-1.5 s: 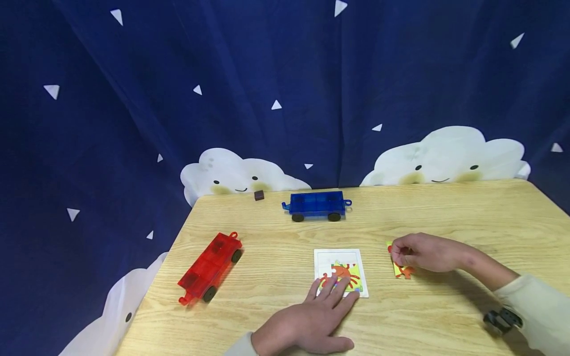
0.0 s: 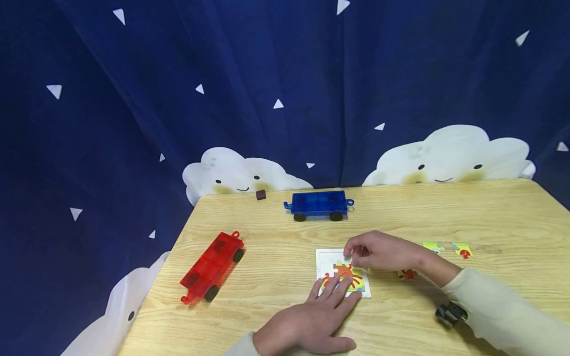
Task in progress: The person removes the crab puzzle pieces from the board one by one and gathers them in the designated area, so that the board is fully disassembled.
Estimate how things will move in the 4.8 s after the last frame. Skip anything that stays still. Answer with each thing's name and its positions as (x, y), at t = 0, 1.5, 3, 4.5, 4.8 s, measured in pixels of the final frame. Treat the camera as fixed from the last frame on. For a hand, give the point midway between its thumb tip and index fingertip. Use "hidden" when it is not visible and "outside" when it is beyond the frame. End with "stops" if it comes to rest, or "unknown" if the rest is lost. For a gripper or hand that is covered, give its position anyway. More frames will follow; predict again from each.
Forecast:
right hand: (353, 260) (346, 264) (339, 257) (341, 256) (340, 253)

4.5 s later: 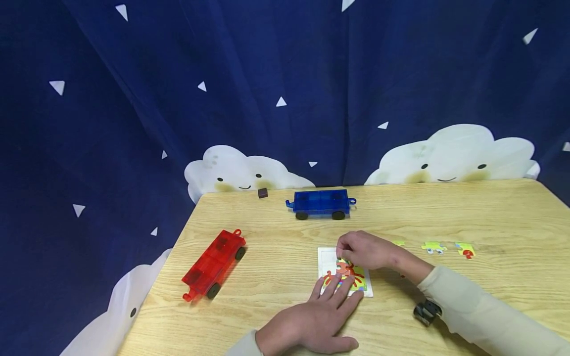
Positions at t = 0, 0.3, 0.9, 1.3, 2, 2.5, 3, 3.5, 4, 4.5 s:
orange crab body puzzle piece: (345, 268) (345, 264) (358, 260) (402, 261) (442, 271) (441, 271) (440, 273) (440, 273) (440, 273) hidden
right hand: (343, 255) (342, 252) (357, 247) (397, 249) (435, 257) (435, 257) (436, 255) (419, 253) (378, 256) (355, 261)

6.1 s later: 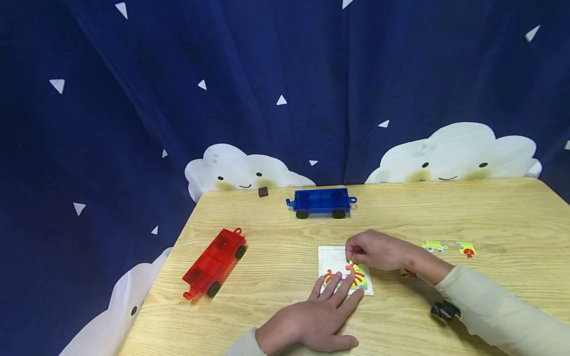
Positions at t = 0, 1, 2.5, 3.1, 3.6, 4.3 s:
orange and yellow puzzle piece: (356, 267) (358, 265) (476, 276) stops
right hand: (352, 259) (355, 255) (467, 264) (468, 264) (447, 254) (359, 266)

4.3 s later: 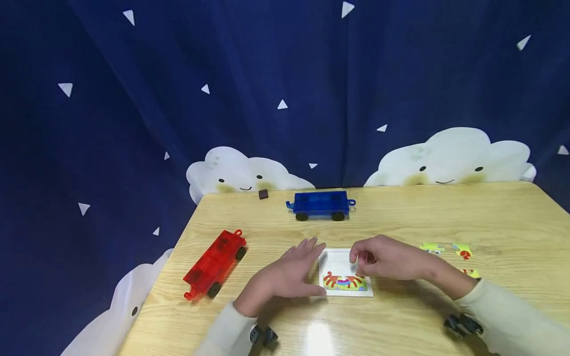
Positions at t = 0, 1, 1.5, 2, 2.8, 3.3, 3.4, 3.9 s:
corner puzzle piece with red crab legs: (330, 282) (330, 282) (331, 282) (331, 282) (330, 281) (363, 269) (376, 272) (411, 295)
right hand: (358, 266) (336, 279) (336, 279) (335, 280) (332, 269) (364, 258) (376, 260) (410, 280)

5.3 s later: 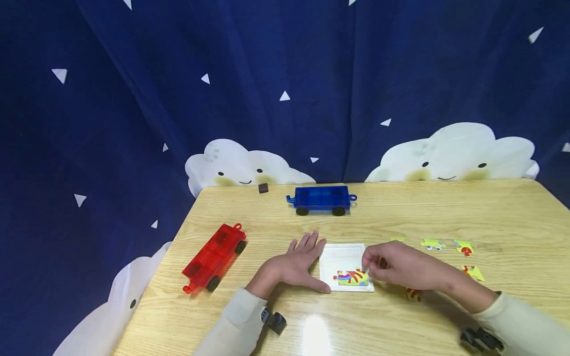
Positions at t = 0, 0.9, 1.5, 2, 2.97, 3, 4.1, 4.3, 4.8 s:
rainbow-striped puzzle piece: (344, 278) (344, 278) (343, 278) (344, 279) (390, 268) (395, 269) (452, 300) stops
right hand: (370, 270) (345, 275) (346, 275) (344, 271) (386, 258) (390, 259) (446, 287) (446, 284) (420, 274)

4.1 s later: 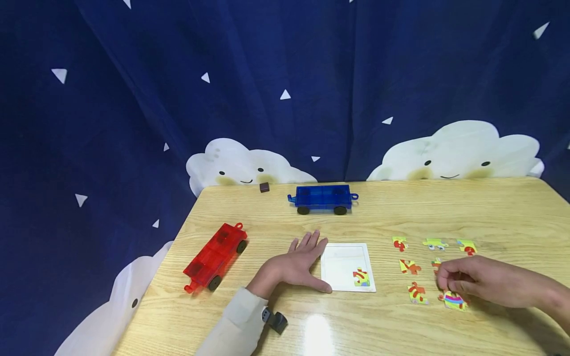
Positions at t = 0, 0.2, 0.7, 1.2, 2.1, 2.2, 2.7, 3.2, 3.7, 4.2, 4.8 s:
yellow-green corner puzzle piece with red stripes: (361, 278) (361, 278) (361, 278) (361, 278) (360, 277) (361, 278) (364, 277) (406, 274) (459, 289) (489, 303) (490, 304)
right hand: (449, 286) (448, 284) (422, 274) (372, 275) (361, 271) (361, 267) (365, 263) (404, 260) (455, 272) (486, 287) unknown

